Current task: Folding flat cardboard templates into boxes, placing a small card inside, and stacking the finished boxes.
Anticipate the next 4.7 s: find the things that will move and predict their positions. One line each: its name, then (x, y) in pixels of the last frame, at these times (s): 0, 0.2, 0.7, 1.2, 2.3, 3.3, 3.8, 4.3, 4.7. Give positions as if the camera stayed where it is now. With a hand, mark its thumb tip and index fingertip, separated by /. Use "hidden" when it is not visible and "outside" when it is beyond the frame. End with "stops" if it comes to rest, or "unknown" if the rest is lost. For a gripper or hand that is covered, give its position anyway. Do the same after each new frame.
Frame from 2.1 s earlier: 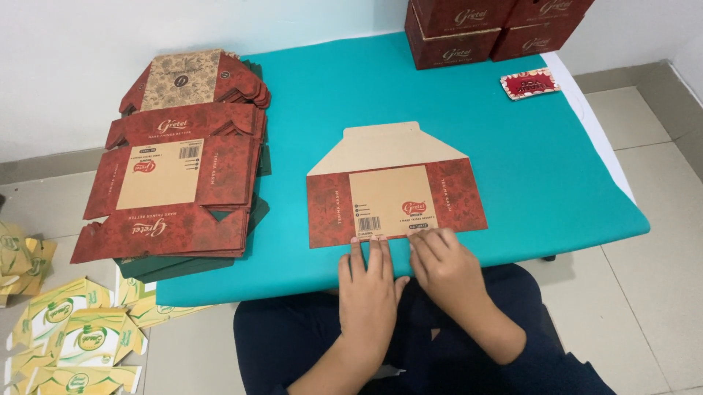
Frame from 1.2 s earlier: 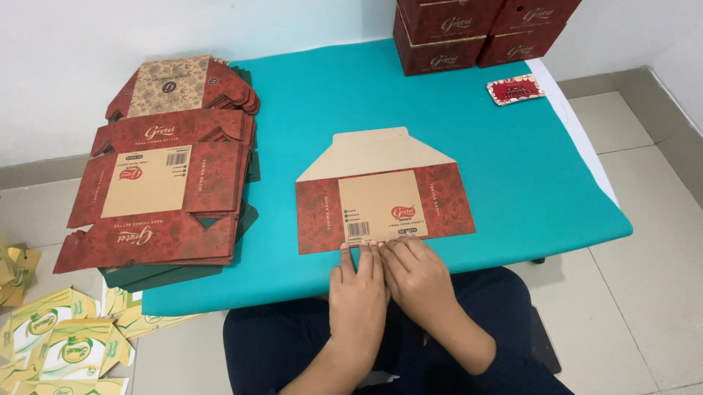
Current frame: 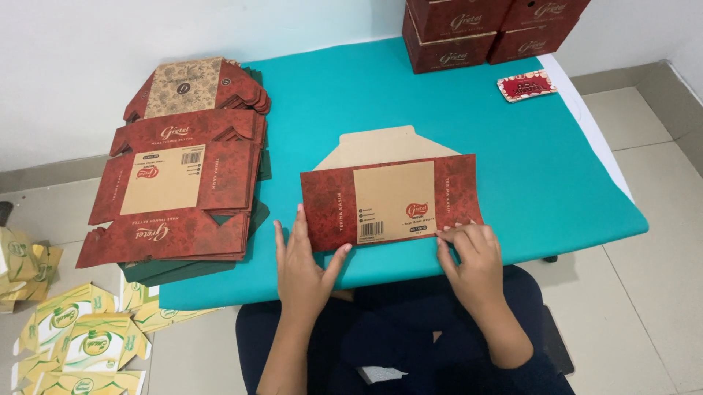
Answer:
red and tan cardboard box template: (392, 197) (392, 199) (387, 181) (388, 183) (377, 192) (376, 196) (376, 195) (386, 187) (434, 149)
left hand: (348, 245)/(300, 207) (339, 246)/(299, 211) (319, 222)/(278, 186) (318, 212)/(289, 166) (406, 301)/(378, 244) (404, 301)/(374, 250) (401, 302)/(372, 249) (378, 295)/(366, 258) (326, 270)/(313, 245)
right hand: (441, 238)/(438, 236) (441, 239)/(440, 236) (423, 238)/(414, 214) (420, 212)/(413, 191) (392, 263)/(386, 242) (403, 264)/(395, 251) (455, 189)/(464, 168) (461, 164)/(454, 147) (474, 221)/(466, 208)

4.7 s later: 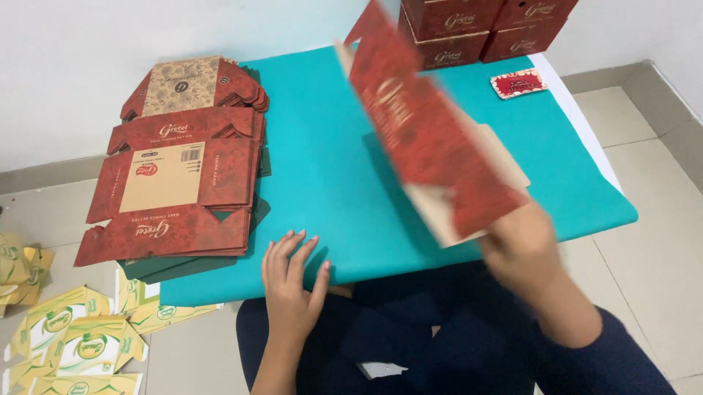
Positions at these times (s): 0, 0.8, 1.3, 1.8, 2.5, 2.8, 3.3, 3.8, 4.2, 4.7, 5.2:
red and tan cardboard box template: (434, 143) (424, 185) (419, 183) (422, 186) (421, 182) (417, 184) (422, 184) (414, 182) (423, 183) (429, 175) (426, 172)
left hand: (328, 263)/(315, 239) (327, 241)/(311, 217) (341, 260)/(333, 235) (346, 268)/(333, 236) (361, 265)/(349, 231) (359, 259)/(347, 234) (365, 261)/(347, 236) (370, 262)/(344, 234) (373, 266)/(351, 236) (461, 282)/(444, 239) (469, 260)/(439, 216)
right hand: (473, 213)/(465, 200) (374, 257)/(369, 230) (344, 266)/(341, 241) (348, 265)/(352, 236) (391, 211)/(396, 187) (371, 249)/(366, 228) (407, 239)/(406, 222) (397, 241)/(397, 219) (451, 268)/(445, 229) (473, 216)/(475, 191) (464, 217)/(460, 205)

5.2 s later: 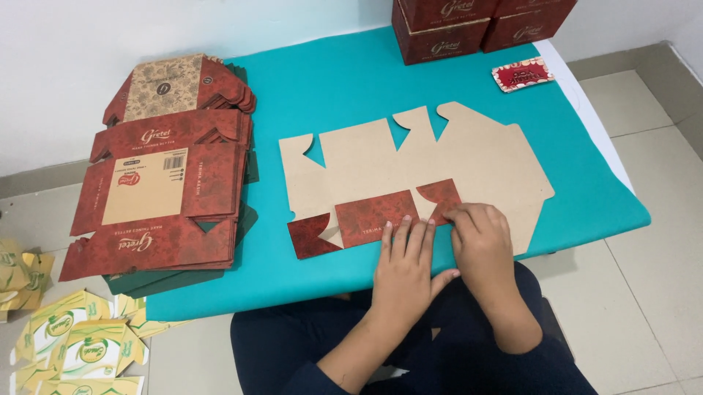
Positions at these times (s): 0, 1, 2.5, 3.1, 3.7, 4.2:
left hand: (461, 272)/(428, 224) (458, 286)/(436, 223) (478, 289)/(467, 215) (476, 282)/(468, 214) (475, 282)/(469, 212) (458, 286)/(434, 227)
right hand: (455, 225)/(450, 212) (453, 239)/(440, 226) (487, 203)/(495, 195) (512, 211)/(508, 202) (523, 211)/(520, 199) (515, 222)/(516, 202)

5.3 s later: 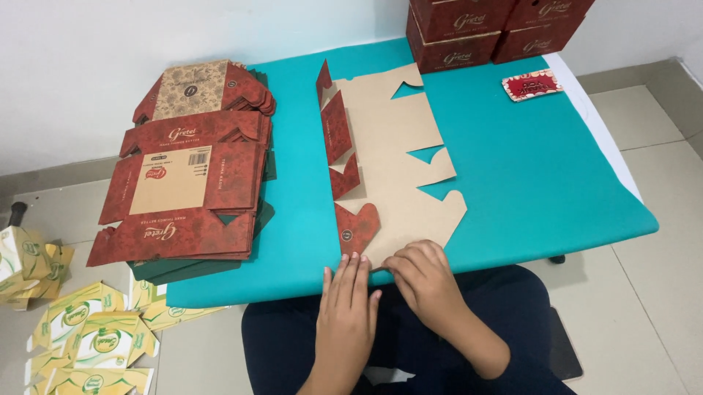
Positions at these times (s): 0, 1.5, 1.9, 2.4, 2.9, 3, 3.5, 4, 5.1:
red and tan cardboard box template: (388, 165) (378, 165) (379, 165) (379, 164) (379, 173) (383, 182) (424, 218) (431, 207) (442, 219)
left hand: (379, 295)/(364, 261) (377, 309)/(360, 264) (386, 316)/(361, 265) (388, 309)/(365, 264) (382, 303)/(380, 270) (371, 295)/(376, 273) (327, 277)/(332, 269) (324, 245)/(313, 227) (323, 248)/(322, 237)
right hand: (391, 274)/(388, 262) (378, 284)/(373, 255) (383, 286)/(376, 259) (393, 283)/(387, 262) (415, 281)/(406, 263) (425, 263)/(421, 242) (405, 308)/(397, 278) (381, 269)/(371, 246) (373, 234)/(375, 209)

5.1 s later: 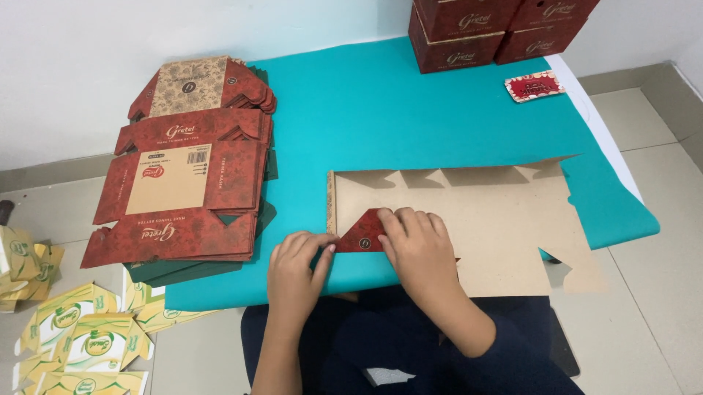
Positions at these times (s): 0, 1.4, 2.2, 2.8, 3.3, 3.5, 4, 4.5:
red and tan cardboard box template: (456, 219) (445, 203) (439, 203) (451, 208) (448, 212) (442, 207) (445, 207) (448, 203)
left hand: (333, 249)/(332, 238) (397, 293)/(369, 247) (406, 289)/(358, 250) (416, 299)/(386, 245) (417, 286)/(398, 240) (419, 293)/(398, 240) (423, 301)/(402, 240) (453, 298)/(433, 238)
right hand: (385, 234)/(387, 209) (387, 275)/(382, 247) (428, 275)/(417, 247) (418, 231)/(420, 201) (410, 280)/(414, 241) (410, 279)/(411, 238) (434, 274)/(435, 245) (448, 271)/(440, 248)

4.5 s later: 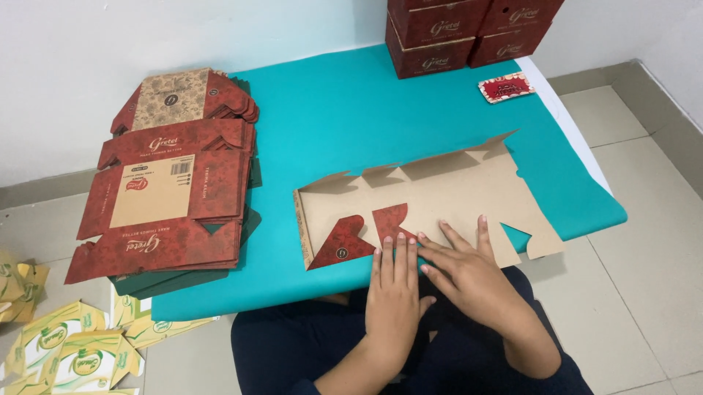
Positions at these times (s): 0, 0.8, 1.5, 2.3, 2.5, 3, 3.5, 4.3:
left hand: (433, 299)/(409, 241) (448, 297)/(425, 234) (447, 295)/(425, 234) (495, 292)/(487, 229) (505, 277)/(489, 218) (518, 279)/(511, 219) (517, 271)/(512, 216) (509, 269)/(512, 215)
right hand: (425, 272)/(417, 251) (462, 224)/(466, 206) (493, 233)/(491, 223) (508, 247)/(506, 230) (563, 242)/(575, 231) (563, 246)/(592, 215) (527, 224)/(532, 201) (520, 228)/(540, 200)

